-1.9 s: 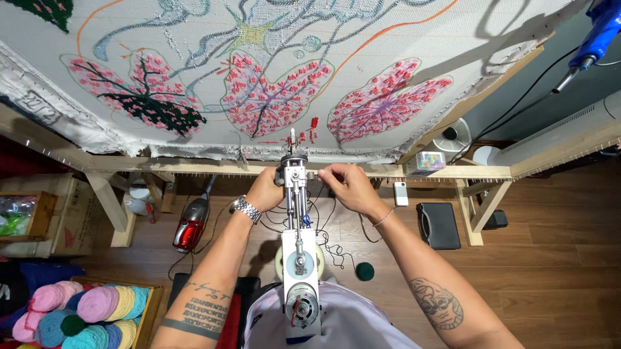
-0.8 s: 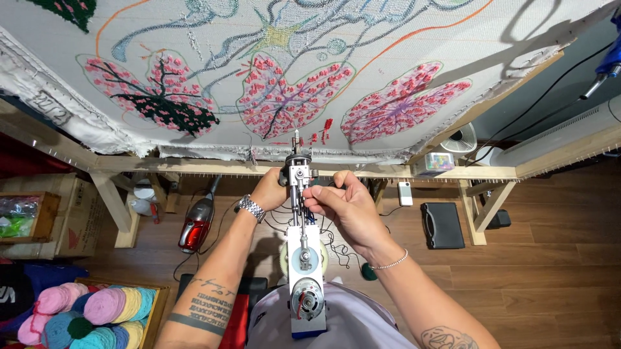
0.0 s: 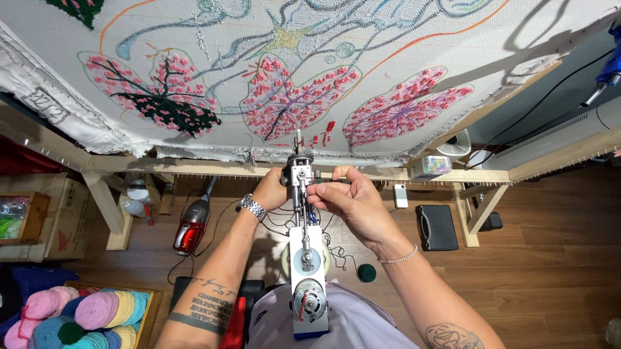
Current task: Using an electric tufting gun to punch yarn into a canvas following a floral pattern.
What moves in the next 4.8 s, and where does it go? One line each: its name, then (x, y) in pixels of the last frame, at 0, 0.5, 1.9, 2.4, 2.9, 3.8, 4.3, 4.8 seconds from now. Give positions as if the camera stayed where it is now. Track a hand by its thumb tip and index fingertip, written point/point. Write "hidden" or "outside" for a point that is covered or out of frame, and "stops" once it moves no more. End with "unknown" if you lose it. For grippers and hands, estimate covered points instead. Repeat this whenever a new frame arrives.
dark green yarn strand: (320, 218) (320, 217) (324, 217) (326, 219) (326, 218) (329, 221) (330, 228) (333, 199)
right hand: (324, 185)/(333, 178) (319, 188)/(329, 181) (326, 184)/(334, 178) (326, 182)/(329, 176) (326, 182)/(327, 170) (330, 185)/(334, 174) (325, 187)/(334, 180) (340, 184)/(339, 183)

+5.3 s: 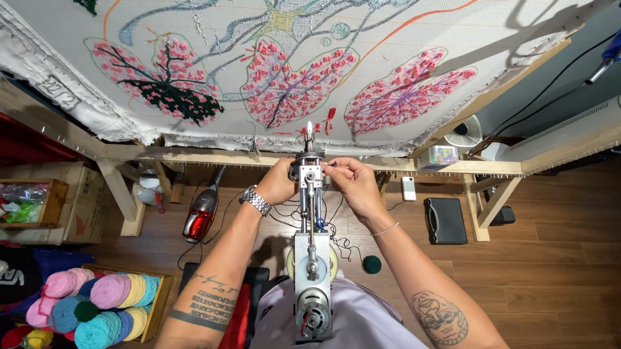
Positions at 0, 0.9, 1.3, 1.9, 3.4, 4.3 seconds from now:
silver and blue tufting gun: (311, 243) (304, 255) (302, 255) (299, 253) (296, 251) (294, 246)
dark green yarn strand: (328, 188) (327, 206) (326, 208) (325, 206) (323, 215) (314, 200)
left hand: (318, 180)/(323, 168) (308, 194)/(311, 186) (305, 195)/(306, 192) (304, 194)/(306, 188) (299, 193)/(302, 190) (292, 191)/(298, 183)
right hand: (329, 168)/(326, 165) (327, 189)/(323, 183) (324, 191)/(321, 186) (318, 193)/(317, 186) (312, 198)/(309, 186) (302, 202)/(311, 192)

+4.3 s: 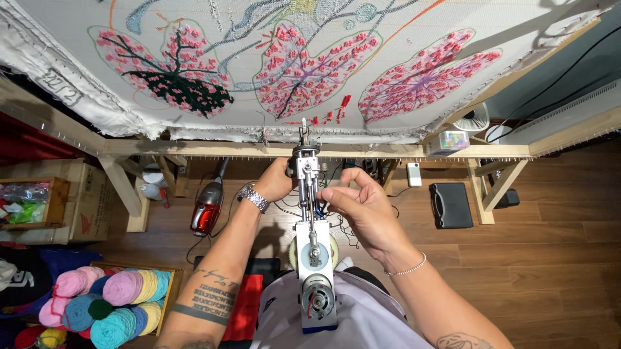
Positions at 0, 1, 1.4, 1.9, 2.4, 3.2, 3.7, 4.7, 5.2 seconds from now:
silver and blue tufting gun: (313, 235) (314, 238) (317, 239) (354, 233) (372, 229) (290, 232) (251, 210) (330, 218) (362, 237)
dark green yarn strand: (326, 188) (329, 198) (333, 198) (361, 194) (363, 178) (349, 196) stops
wire threader with red yarn tag: (264, 139) (264, 139) (264, 139) (264, 139) (264, 139) (286, 136) (281, 102) (340, 112) (391, 130)
left hand: (310, 180)/(315, 172) (316, 180)/(322, 170) (319, 181)/(326, 171) (365, 178)/(374, 159) (365, 175)/(373, 156) (261, 182)/(258, 172) (205, 160)/(223, 154) (327, 160)/(331, 146) (355, 175)/(352, 167)
right hand: (330, 191)/(338, 180) (328, 180)/(344, 164) (335, 180)/(330, 159) (372, 166)/(364, 150) (390, 155)/(384, 146) (291, 130)/(290, 122) (277, 101)/(280, 102) (352, 110)/(342, 111) (419, 96)/(406, 97)

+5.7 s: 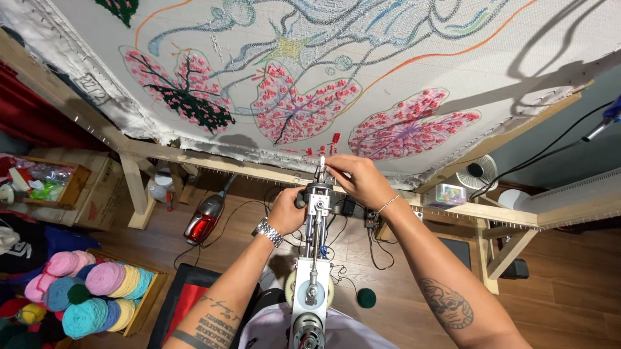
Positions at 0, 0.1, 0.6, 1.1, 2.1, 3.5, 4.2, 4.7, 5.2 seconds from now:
silver and blue tufting gun: (313, 267) (313, 267) (315, 270) (316, 278) (304, 271) (294, 270) (296, 273) (297, 274) (299, 277)
dark green yarn strand: (334, 230) (334, 230) (334, 230) (334, 230) (334, 230) (307, 202) (302, 187) (305, 202) (310, 200)
wire threader with red yarn tag: (328, 170) (327, 168) (327, 167) (315, 171) (285, 169) (273, 177) (275, 176) (279, 169) (291, 168)
left hand: (318, 201)/(318, 193) (319, 202)/(318, 194) (320, 203)/(320, 196) (318, 209)/(315, 193) (304, 204)/(305, 192) (295, 206)/(296, 193) (294, 207)/(296, 196) stops
right hand: (328, 170)/(322, 161) (328, 170)/(323, 160) (327, 169)/(323, 159) (328, 172)/(320, 163) (331, 190)/(328, 181) (315, 197)/(319, 193) (302, 188)/(307, 182) (293, 192)/(290, 180) (288, 180)/(277, 153)

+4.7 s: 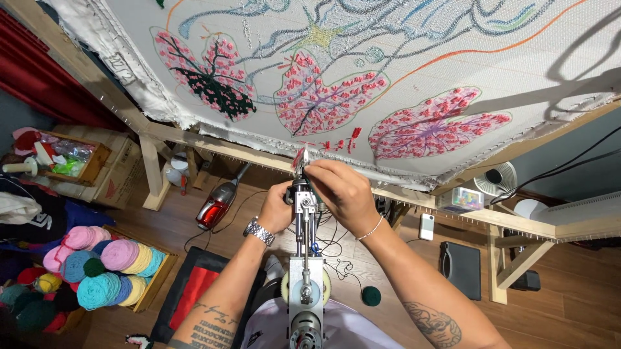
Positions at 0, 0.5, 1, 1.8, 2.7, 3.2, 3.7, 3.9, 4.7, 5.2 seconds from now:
silver and blue tufting gun: (306, 265) (308, 268) (307, 267) (310, 260) (311, 253) (305, 239) (285, 195) (279, 183) (314, 132) (342, 114)
dark green yarn strand: (316, 197) (321, 196) (319, 179) (337, 174) (324, 176) (351, 151) (298, 123) (291, 110) (306, 65) (372, 88)
wire threader with red yarn tag: (297, 159) (311, 157) (326, 166) (357, 199) (338, 216) (378, 181) (421, 109) (383, 101) hidden hidden
left hand: (309, 200)/(310, 189) (312, 202)/(313, 190) (310, 200)/(312, 195) (313, 196)/(315, 183) (311, 189)/(314, 182) (307, 178)/(310, 174) (294, 142)/(295, 131) (288, 135)/(289, 130) (291, 81)/(287, 92) (310, 52)/(304, 60)
right hand: (311, 181)/(310, 168) (307, 169)/(298, 141) (325, 161)/(320, 165) (362, 180)/(358, 181) (328, 189)/(324, 189) (401, 140)/(399, 142) (431, 96)/(432, 94) (423, 87)/(427, 87) (310, 79)/(312, 66) (402, 159)/(408, 160)

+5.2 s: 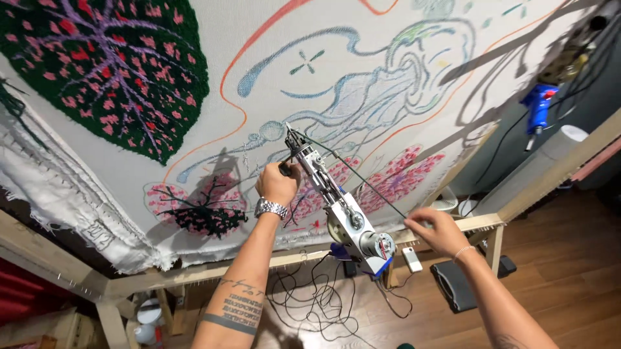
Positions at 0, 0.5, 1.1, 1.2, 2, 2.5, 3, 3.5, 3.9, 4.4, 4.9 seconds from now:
silver and blue tufting gun: (343, 206) (374, 201) (370, 183) (379, 183) (379, 176) (378, 169) (376, 154) (387, 140) (382, 125) (346, 143) (327, 168)
dark green yarn strand: (361, 178) (387, 144) (384, 128) (403, 132) (408, 145) (379, 115) (330, 167) (320, 184) (330, 181) (303, 183) (288, 200)
left hand: (295, 166)/(290, 173) (320, 151)/(316, 159) (321, 128)/(312, 137) (334, 129)/(325, 137) (332, 118)/(325, 129) (321, 122)/(317, 133) (308, 138)/(302, 147) (313, 134)/(306, 152) (321, 157)/(323, 142) (292, 161)/(298, 149) (286, 184)/(291, 172)
right hand: (406, 223)/(408, 220) (389, 175)/(382, 152) (409, 189)/(405, 170) (402, 156)/(393, 137) (415, 186)/(410, 183) (415, 192)/(405, 186) (398, 211)/(391, 198) (422, 184)/(398, 186) (438, 157)/(404, 168) (396, 170)/(363, 174) (368, 193)/(346, 189)

